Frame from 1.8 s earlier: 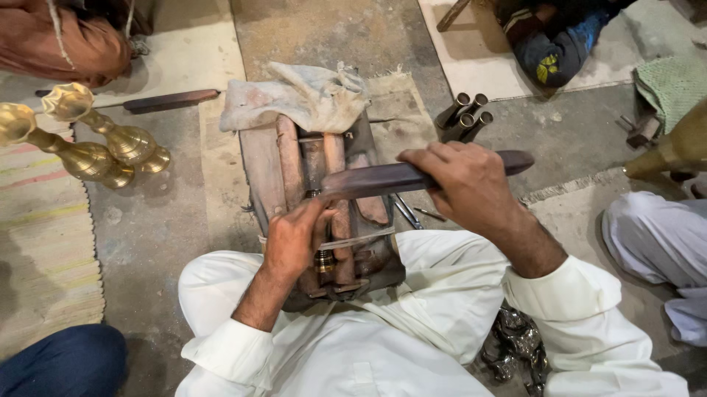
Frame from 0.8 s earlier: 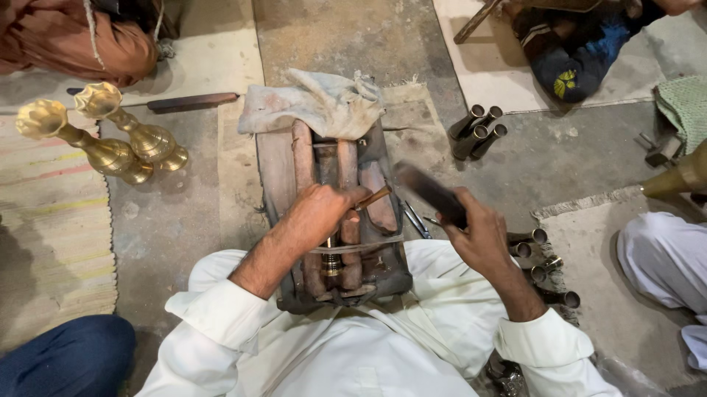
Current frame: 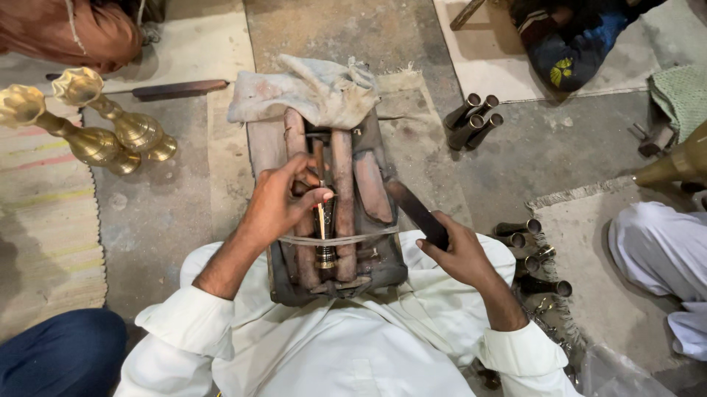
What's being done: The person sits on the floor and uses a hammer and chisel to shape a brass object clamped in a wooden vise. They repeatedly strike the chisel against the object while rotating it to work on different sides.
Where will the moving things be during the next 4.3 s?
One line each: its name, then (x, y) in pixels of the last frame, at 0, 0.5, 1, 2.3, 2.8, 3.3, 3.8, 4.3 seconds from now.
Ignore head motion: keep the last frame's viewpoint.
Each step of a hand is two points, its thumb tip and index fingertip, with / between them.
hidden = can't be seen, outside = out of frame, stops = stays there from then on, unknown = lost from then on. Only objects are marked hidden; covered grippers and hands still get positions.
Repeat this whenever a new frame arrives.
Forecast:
dark wooden mallet stick: (433, 229) (445, 204) (435, 188) (372, 138) (367, 142) (352, 165) (324, 191) (401, 204)
small metal chisel: (320, 171) (345, 197) (334, 194) (295, 203) (290, 207) (273, 208) (264, 215) (282, 191)
left hand: (328, 193)/(319, 166) (335, 211)/(339, 193) (327, 212)/(336, 186) (317, 209)/(296, 207) (314, 208)/(296, 205) (299, 210)/(278, 204) (287, 224)/(273, 209) (301, 211)/(293, 188)
right hand: (417, 243)/(426, 221) (427, 208)/(444, 185) (440, 202)/(423, 169) (358, 147)/(335, 129) (368, 150)/(332, 131) (362, 182)/(341, 147) (304, 208)/(326, 186) (379, 214)/(391, 221)

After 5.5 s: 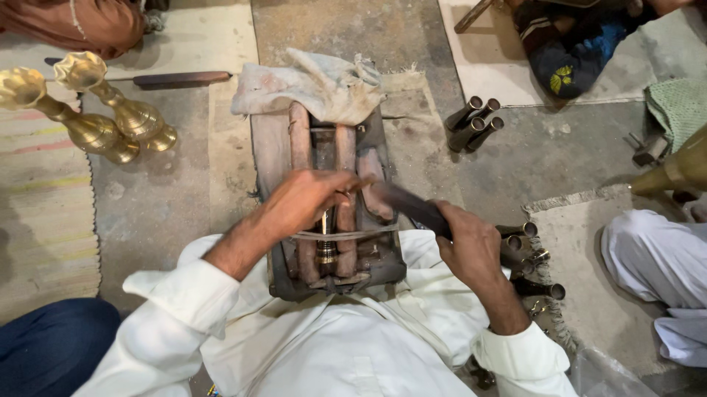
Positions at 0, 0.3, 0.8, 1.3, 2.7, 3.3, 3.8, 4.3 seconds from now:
dark wooden mallet stick: (440, 222) (426, 213) (415, 166) (424, 176) (446, 194) (445, 219) (431, 227) (392, 206)
small metal chisel: (356, 187) (313, 188) (322, 197) (321, 188) (361, 192) (368, 203) (291, 158) (310, 158)
left hand: (346, 202)/(353, 184) (328, 200)/(314, 190) (335, 206)/(325, 194) (331, 203)/(317, 192) (349, 208)/(360, 186) (346, 212)/(363, 196) (307, 180)/(300, 154) (322, 185)/(318, 164)
right hand: (438, 237)/(435, 203) (417, 227)/(418, 202) (415, 168)/(402, 140) (422, 188)/(411, 159) (435, 203)/(442, 185) (445, 227)/(445, 204) (412, 237)/(424, 216) (375, 216)/(375, 204)

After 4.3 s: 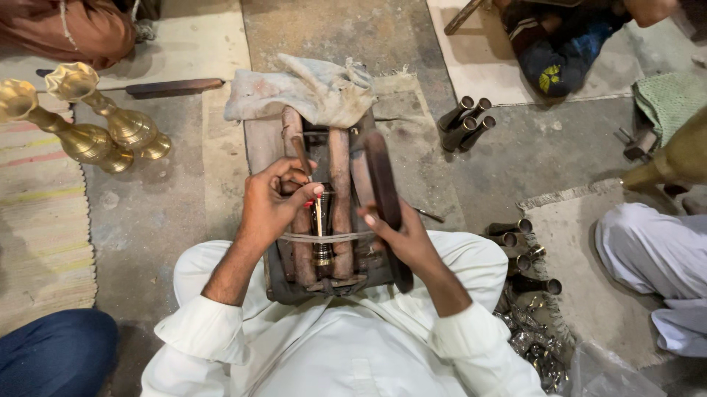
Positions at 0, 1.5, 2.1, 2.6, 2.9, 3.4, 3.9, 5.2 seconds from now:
dark wooden mallet stick: (388, 207) (445, 202) (430, 223) (443, 189) (435, 174) (400, 143) (410, 167) (414, 189)
small metal chisel: (304, 162) (367, 186) (365, 189) (349, 184) (337, 183) (304, 191) (321, 180) (304, 165)
left hand: (317, 189)/(312, 168) (350, 202)/(359, 183) (348, 201)/(354, 185) (339, 201)/(340, 183) (333, 195)/(328, 181) (323, 197)/(307, 189) (325, 197)/(320, 178) (313, 181)/(305, 170)
right hand: (370, 218)/(371, 206) (432, 214)/(443, 190) (427, 235)/(432, 210) (440, 202)/(445, 171) (441, 188)/(427, 153) (401, 145)/(382, 129) (403, 187)/(405, 159) (391, 200)/(403, 189)

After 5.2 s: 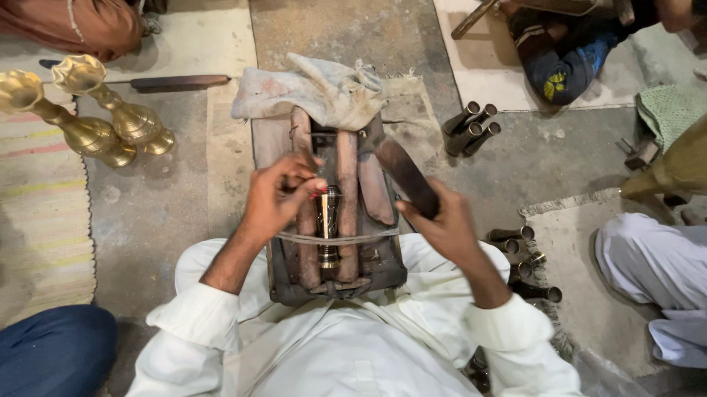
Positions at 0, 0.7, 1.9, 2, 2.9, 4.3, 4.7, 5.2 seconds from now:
dark wooden mallet stick: (420, 193) (374, 176) (434, 164) (433, 152) (420, 159) (450, 177) (431, 155) (377, 125)
small metal chisel: (310, 165) (320, 171) (342, 180) (337, 183) (306, 192) (342, 185) (329, 184) (300, 182)
left hand: (319, 182)/(312, 171) (323, 196)/(321, 173) (339, 196)/(332, 183) (334, 196)/(331, 180) (322, 195)/(308, 188) (326, 199)/(337, 179) (327, 197)/(326, 177) (316, 196)/(306, 186)
right hand: (396, 204)/(408, 193) (354, 198)/(357, 182) (439, 178)/(437, 146) (435, 173)/(429, 142) (424, 164)/(403, 144) (451, 193)/(454, 165) (438, 167)/(428, 135) (385, 126)/(364, 111)

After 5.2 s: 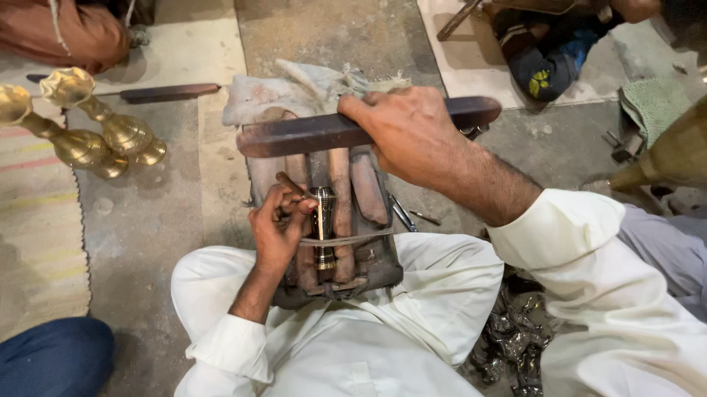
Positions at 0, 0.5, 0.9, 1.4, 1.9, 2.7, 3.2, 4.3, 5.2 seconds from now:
dark wooden mallet stick: (368, 127) (363, 129) (370, 131) (328, 188) (385, 185) (440, 203) (452, 185) (395, 154) (440, 179)
small metal chisel: (294, 186) (287, 198) (273, 200) (253, 209) (330, 180) (360, 189) (344, 183) (300, 198) (338, 192)
left hand: (311, 199)/(300, 189) (310, 202)/(292, 207) (298, 200)/(282, 199) (275, 222)/(261, 204) (334, 199)/(328, 172) (349, 204)/(355, 185) (334, 203)/(336, 181) (319, 203)/(301, 201) (330, 205)/(334, 188)
right hand: (375, 127)/(354, 113) (343, 144)/(324, 126) (354, 151)/(334, 132) (314, 212)/(323, 190) (376, 201)/(370, 183) (443, 219)/(444, 191) (437, 196)/(451, 185) (384, 155)/(366, 141) (445, 188)/(431, 159)

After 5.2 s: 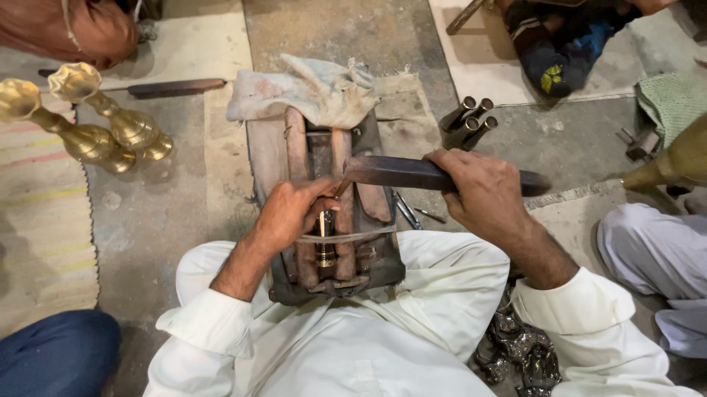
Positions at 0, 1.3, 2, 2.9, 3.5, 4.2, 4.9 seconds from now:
dark wooden mallet stick: (444, 176) (415, 154) (375, 134) (430, 157) (446, 179) (407, 148) (344, 119)
small metal chisel: (340, 189) (315, 188) (295, 197) (331, 198) (338, 203) (311, 197) (286, 197)
left hand: (332, 202)/(336, 185) (318, 202)/(317, 183) (315, 203)/(299, 203) (325, 212)/(327, 188) (323, 213)/(337, 189) (311, 204)/(310, 197) (312, 206)/(295, 200)
right hand: (449, 186)/(434, 156) (421, 164)/(405, 139) (353, 139)/(335, 123) (430, 163)/(407, 134) (446, 187)/(430, 159) (394, 149)/(370, 128) (317, 137)/(305, 118)

